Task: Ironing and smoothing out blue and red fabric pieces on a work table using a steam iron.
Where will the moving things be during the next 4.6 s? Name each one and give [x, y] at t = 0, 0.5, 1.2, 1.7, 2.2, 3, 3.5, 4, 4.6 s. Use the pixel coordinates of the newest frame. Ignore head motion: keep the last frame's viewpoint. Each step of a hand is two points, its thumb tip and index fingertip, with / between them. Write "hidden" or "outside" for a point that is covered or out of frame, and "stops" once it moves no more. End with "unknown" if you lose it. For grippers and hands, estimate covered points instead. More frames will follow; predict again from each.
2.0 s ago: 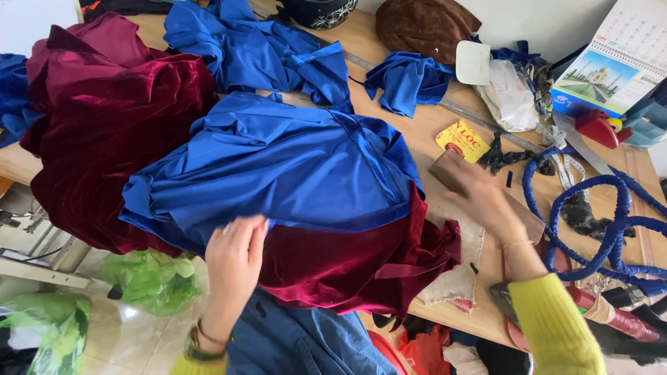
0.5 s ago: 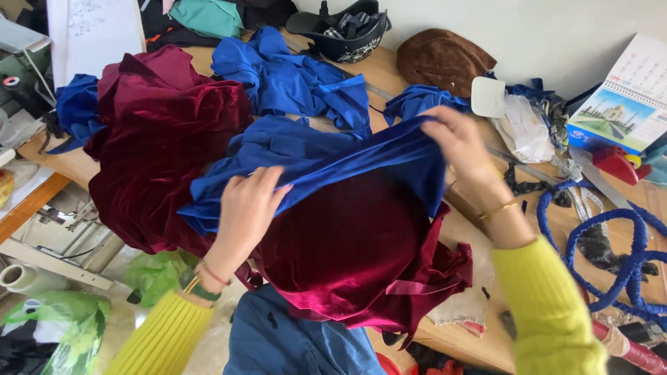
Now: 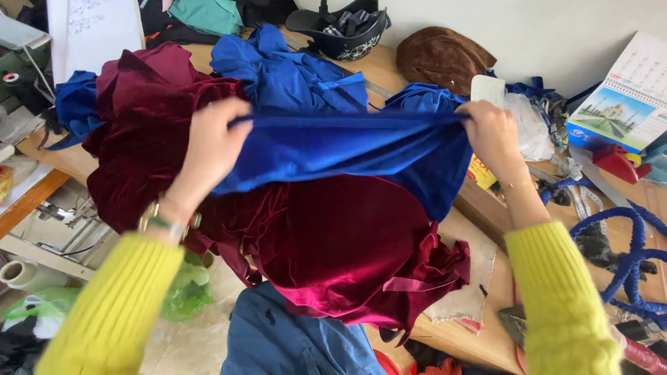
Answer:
blue velvet garment with pocket: [344, 151] [314, 175] [315, 179] stops
burgundy fabric scrap: [438, 267] [438, 267] [438, 267] [440, 269] [471, 276] [418, 333] [419, 298] [394, 289] [422, 304]
left hand: [249, 122]/[252, 110] [272, 222]/[277, 214] [279, 245]/[281, 225] [333, 274]/[336, 235] [390, 322]/[390, 283] [424, 321]/[415, 340] [372, 295]/[370, 298] [349, 266]/[351, 268] [323, 303]/[321, 275]
right hand: [467, 120]/[458, 111] [450, 195]/[448, 190] [437, 223]/[436, 212] [420, 290]/[422, 277] [516, 277]/[512, 284] [438, 328]/[414, 282] [441, 284]/[448, 279] [448, 304]/[444, 275] [477, 298]/[482, 285]

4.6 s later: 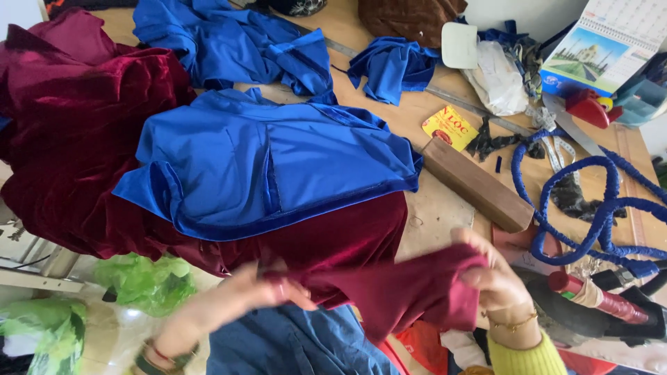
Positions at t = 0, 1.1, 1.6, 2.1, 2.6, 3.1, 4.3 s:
burgundy fabric scrap: [401, 290] [414, 230] [390, 258] [352, 85] [329, 193] [333, 180] [326, 185]
left hand: [296, 301]/[293, 268] [294, 223]/[295, 234] [311, 252]/[321, 235] [273, 90]/[277, 70] [283, 220]/[250, 181] [341, 243]/[330, 196] [401, 220]/[398, 183]
right hand: [458, 279]/[463, 265] [500, 207]/[504, 203] [492, 212]/[497, 207] [478, 78]/[493, 72] [410, 180]/[412, 167] [356, 227]/[351, 188] [406, 211]/[411, 212]

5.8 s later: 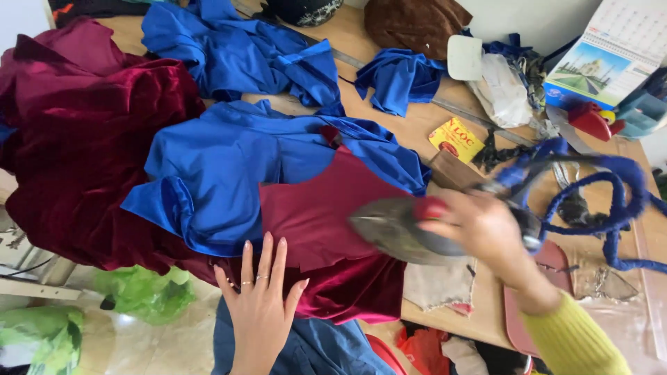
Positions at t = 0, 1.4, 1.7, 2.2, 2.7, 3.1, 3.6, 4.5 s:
steam iron with red handle: [432, 227] [317, 223] [342, 216] [413, 204] [348, 216] [350, 216] [357, 220] [558, 305]
left hand: [307, 279]/[282, 240] [247, 291]/[239, 273] [267, 288]/[258, 268] [267, 289]/[252, 269] [267, 289]/[251, 270] [268, 290]/[254, 271] [279, 292]/[268, 274] [276, 268]/[259, 254]
right hand: [425, 232]/[441, 200] [292, 237]/[327, 216] [314, 235]/[348, 215] [400, 203]/[422, 187] [325, 227]/[364, 207] [327, 232]/[362, 207] [332, 234]/[359, 204] [552, 298]/[565, 289]

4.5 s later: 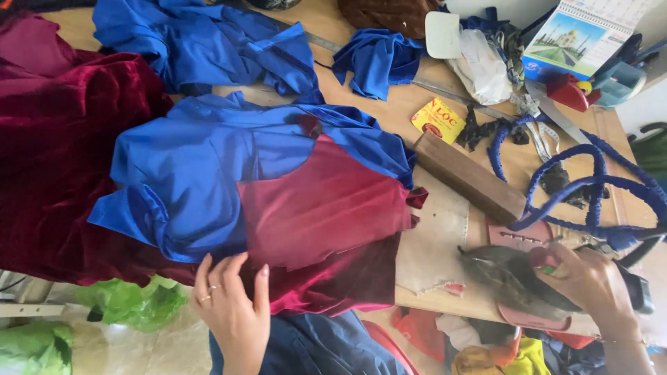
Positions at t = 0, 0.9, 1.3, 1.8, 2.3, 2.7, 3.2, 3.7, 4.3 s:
blue velvet garment with pocket: [224, 161] [224, 161] [224, 161] [224, 161] [257, 170] [257, 165] [262, 155] [264, 156] [240, 144]
burgundy fabric scrap: [323, 208] [400, 246] [475, 168] [451, 165] stops
steam iron with red handle: [547, 276] [573, 287] stops
left hand: [264, 269]/[244, 256] [424, 339]/[420, 341] [313, 269]/[299, 244] [242, 248]/[238, 244] [245, 241]/[237, 237] [250, 234]/[246, 230] [216, 162]/[222, 163] [219, 192]/[220, 180] [219, 183]/[219, 162]
right hand: [541, 270]/[553, 260] [419, 269]/[396, 256] [504, 160]/[495, 130] [357, 217]/[348, 196] [278, 254]/[269, 230] [270, 251]/[256, 223] [389, 167]/[383, 161] [386, 150]/[383, 144] [297, 146]/[295, 135]

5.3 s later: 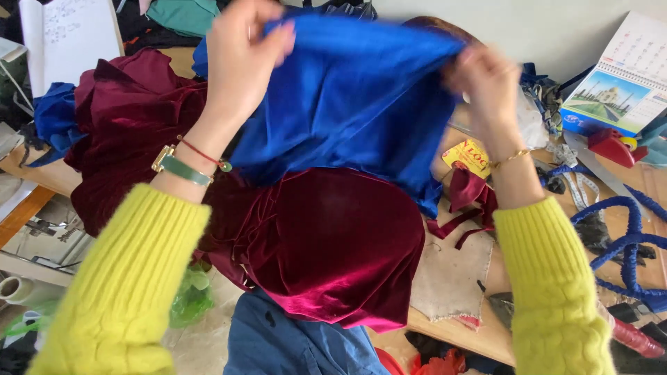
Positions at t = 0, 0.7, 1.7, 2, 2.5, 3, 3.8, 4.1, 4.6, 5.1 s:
blue velvet garment with pocket: [344, 109] [352, 178] stops
burgundy fabric scrap: [469, 193] [469, 193] [467, 187] [466, 189] [467, 210] [371, 289] [382, 289] [385, 285] [333, 318] [391, 307]
left hand: [290, 36]/[285, 27] [300, 245]/[310, 239] [341, 289]/[341, 247] [348, 293]/[346, 252] [364, 322]/[367, 291] [341, 283]/[357, 280] [330, 313]/[331, 295] [363, 306]/[360, 293] [278, 271]/[293, 282] [344, 339]/[351, 330]
right hand: [458, 64]/[456, 63] [424, 217]/[419, 203] [464, 197]/[480, 180] [481, 194]/[483, 191] [483, 228]/[481, 230] [380, 279]/[375, 257] [498, 278]/[487, 281] [384, 321]/[379, 276] [431, 329]/[422, 324] [460, 289]/[454, 274]

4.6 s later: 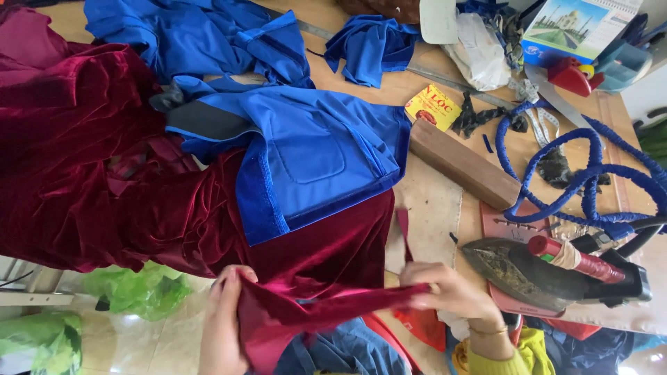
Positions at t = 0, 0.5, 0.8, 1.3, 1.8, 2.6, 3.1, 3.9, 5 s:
burgundy fabric scrap: [307, 312] [368, 283] [371, 290] [341, 264] [340, 256] [309, 195] [303, 195] [264, 185] [264, 185]
steam iron with red handle: [558, 273] [558, 273] [558, 273] [558, 273] [558, 273] [558, 273] [558, 273] [544, 274] [305, 222]
left hand: [238, 271]/[259, 279] [324, 323]/[331, 311] [302, 306]/[286, 327] [287, 279]/[278, 298] [270, 276]/[284, 263] [261, 228]/[232, 204] [295, 247]/[276, 213] [295, 269]/[266, 231] [259, 298]/[235, 272]
right hand: [411, 301]/[402, 295] [436, 253]/[429, 237] [452, 245]/[438, 215] [437, 206]/[428, 189] [441, 207]/[431, 196] [399, 178]/[404, 152] [379, 201]/[372, 171] [517, 264]/[540, 216] [308, 231]/[341, 207]

